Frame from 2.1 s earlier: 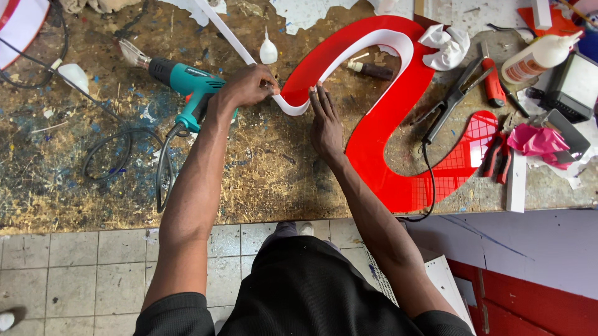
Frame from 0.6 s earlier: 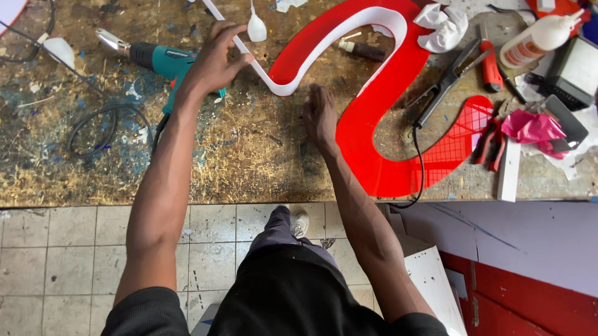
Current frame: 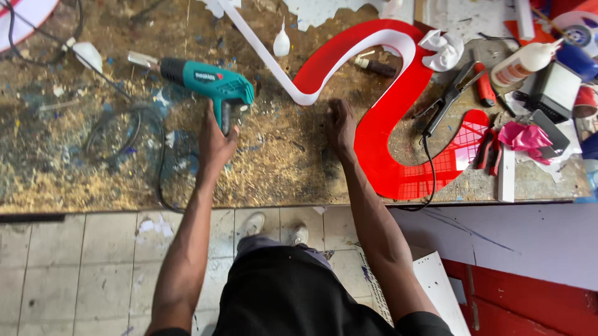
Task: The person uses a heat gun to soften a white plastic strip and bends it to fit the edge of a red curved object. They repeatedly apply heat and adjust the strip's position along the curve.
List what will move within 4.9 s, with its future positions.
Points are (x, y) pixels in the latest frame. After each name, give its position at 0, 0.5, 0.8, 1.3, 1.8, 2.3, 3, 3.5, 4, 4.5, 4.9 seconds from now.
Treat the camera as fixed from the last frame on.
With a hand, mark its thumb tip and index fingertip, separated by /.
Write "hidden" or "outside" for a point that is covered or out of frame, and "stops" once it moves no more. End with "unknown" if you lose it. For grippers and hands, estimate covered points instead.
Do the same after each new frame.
teal heat gun: (207, 80) (229, 119) (251, 129) (326, 152) (349, 135) (350, 135) (274, 150) (236, 159) (247, 171) (242, 165) (241, 163)
small white glue bottle: (281, 42) (281, 42) (281, 42) (286, 46) (374, 40) (381, 56) stops
left hand: (234, 125)/(209, 99) (248, 171)/(249, 137) (262, 182)/(272, 159) (289, 57)/(283, 13) (372, 50)/(384, 35) (374, 52)/(388, 37) (271, 179)/(276, 145) (243, 153)/(251, 129) (263, 158)/(283, 154) (260, 160)/(282, 160) (261, 157)/(273, 159)
right hand: (334, 108)/(329, 107) (278, 155)/(266, 126) (280, 169)/(268, 140) (327, 178)/(334, 160) (327, 163)/(341, 148) (326, 170)/(343, 147) (272, 179)/(286, 163) (238, 185)/(248, 166) (250, 183)/(261, 166) (252, 181)/(258, 167) (248, 183)/(257, 158)

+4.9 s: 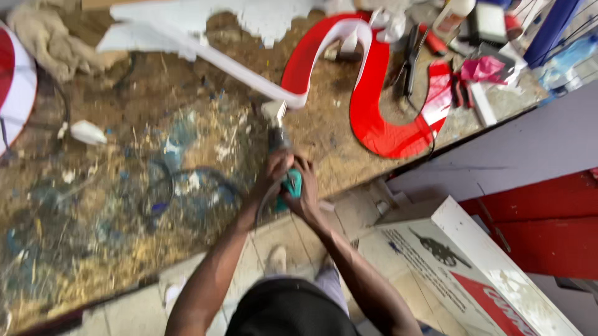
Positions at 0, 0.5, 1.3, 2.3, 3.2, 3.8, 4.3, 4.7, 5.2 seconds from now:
teal heat gun: (283, 163) (287, 160) (280, 161) (281, 169) (294, 177) (307, 180) (320, 187) (319, 187) (324, 195)
red S-shaped acrylic letter: (370, 84) (370, 84) (367, 84) (348, 72) (362, 62) stops
long white plastic strip: (284, 96) (284, 96) (284, 96) (284, 96) (284, 96) (284, 96) (277, 115) (282, 122) (287, 125)
left hand: (294, 155)/(301, 155) (292, 161)/(310, 156) (303, 203)/(298, 181) (304, 200)/(301, 197) (309, 215)/(314, 205) (301, 179)/(314, 159) (269, 112)/(265, 109) (275, 120)/(270, 118) (278, 125)/(276, 122)
right hand: (281, 189)/(281, 163) (285, 178)/(288, 166) (343, 128)/(367, 114) (337, 135)/(353, 120) (334, 140)/(333, 109) (307, 200)/(312, 184) (316, 207)/(325, 200) (315, 205)/(323, 198) (321, 213)/(328, 206)

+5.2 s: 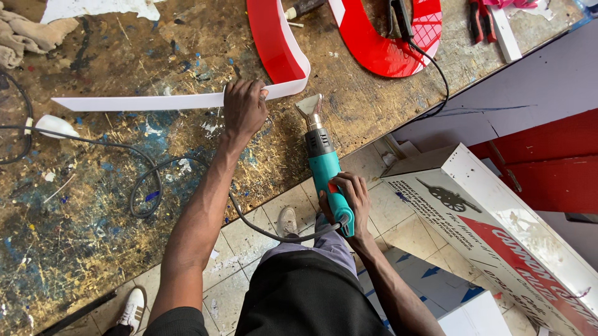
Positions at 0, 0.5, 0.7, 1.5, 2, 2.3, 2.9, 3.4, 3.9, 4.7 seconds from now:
teal heat gun: (325, 172) (331, 170) (334, 168) (357, 160) (363, 153) (363, 149) (360, 146) (361, 144) (383, 121) (406, 107)
red S-shaped acrylic letter: (355, 25) (355, 25) (355, 25) (355, 25) (372, 12) (356, 21) (330, 24) (319, 19) (315, 13) outside
long white plastic strip: (277, 91) (285, 93) (286, 91) (286, 92) (277, 102) (274, 129) (272, 135) (284, 129) (298, 126) (293, 92)
left hand: (266, 92)/(263, 89) (273, 98)/(271, 95) (272, 96)/(271, 93) (279, 71)/(288, 63) (292, 70)/(289, 62) (282, 95)/(279, 86) (271, 99)/(269, 92) (288, 99)/(281, 87) (283, 96)/(291, 81) (291, 68)/(273, 51)
right hand: (323, 191)/(331, 183) (327, 191)/(336, 183) (330, 188)/(338, 181) (350, 176)/(359, 172) (357, 175)/(362, 168) (358, 171)/(363, 165) (356, 168)/(361, 161) (358, 165)/(363, 159) (383, 142)/(389, 133) (420, 126)/(422, 118)

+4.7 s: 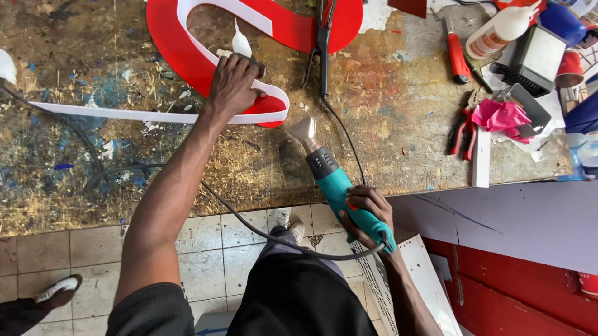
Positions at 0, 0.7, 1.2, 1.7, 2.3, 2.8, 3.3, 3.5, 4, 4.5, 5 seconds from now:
teal heat gun: (336, 187) (361, 187) (370, 185) (364, 188) (286, 203) (348, 207) (369, 200) (372, 198) (386, 186) stops
red S-shaped acrylic letter: (276, 21) (292, 35) stops
long white plastic strip: (260, 118) (274, 129) (272, 131) (274, 137) (274, 137) (274, 137) (274, 137) (284, 134) (296, 139) (291, 132) (295, 127)
left hand: (266, 94)/(253, 71) (256, 136)/(257, 129) (262, 143)/(261, 135) (215, 228)/(203, 232) (44, 258)/(55, 255) unknown
right hand: (341, 212)/(347, 205) (368, 203)/(372, 197) (378, 203)/(381, 198) (369, 207)/(373, 201) (299, 229)/(298, 224) (363, 232)/(365, 223) (382, 210)/(382, 195) (385, 202)/(389, 191) (397, 195)/(404, 182) (395, 198)/(400, 192) (396, 200)/(401, 194)

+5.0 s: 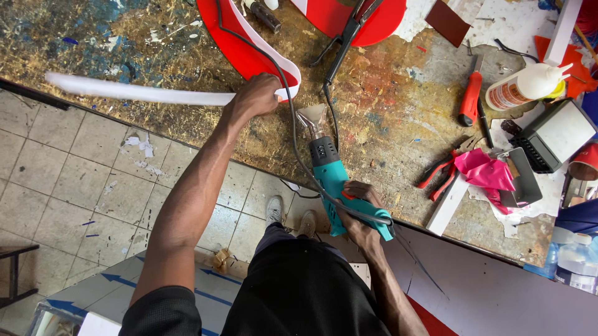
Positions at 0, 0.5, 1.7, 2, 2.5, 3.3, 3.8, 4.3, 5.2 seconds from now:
long white plastic strip: (283, 93) (285, 97) (274, 102) (275, 100) (274, 101) (274, 101) (264, 102) stops
left hand: (279, 99)/(276, 96) (284, 104)/(281, 95) (252, 120)/(264, 108) (259, 107)/(267, 79) unknown
right hand: (336, 194)/(343, 191) (342, 193)/(347, 194) (335, 200)/(337, 197) (335, 202)/(340, 199) (335, 199)/(337, 192) (338, 185)/(349, 175) (348, 185)/(356, 178) (346, 190)/(353, 182) (344, 187)/(348, 180)

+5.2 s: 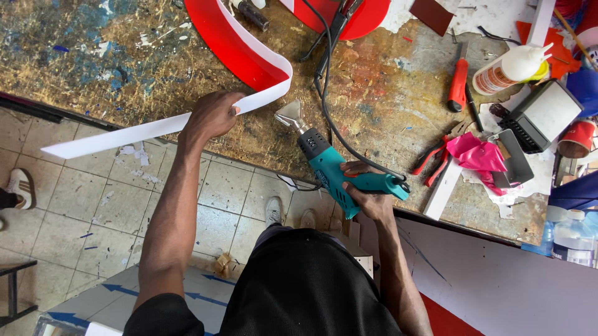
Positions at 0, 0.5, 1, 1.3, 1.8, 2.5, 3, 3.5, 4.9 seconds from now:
teal heat gun: (333, 171) (331, 171) (333, 174) (331, 172) (319, 185) (306, 190) (307, 190) (308, 190) (282, 177)
long white plastic strip: (260, 98) (259, 99) (261, 100) (261, 100) (261, 100) (252, 107) (255, 102) (256, 95) (234, 108)
left hand: (237, 111)/(246, 100) (215, 113)/(235, 93) (258, 170)/(267, 177) (281, 180)/(287, 175) (277, 161)/(286, 147) (220, 118)/(222, 113) (210, 107)/(218, 104) (208, 98)/(217, 91) (300, 221)/(312, 181)
right hand: (342, 180)/(345, 172) (341, 181)/(345, 174) (343, 185)/(349, 177) (343, 182)/(348, 176) (331, 191)/(333, 189) (316, 199)/(320, 198) (316, 201)/(320, 200) (317, 200)/(320, 197) (285, 199)/(291, 194)

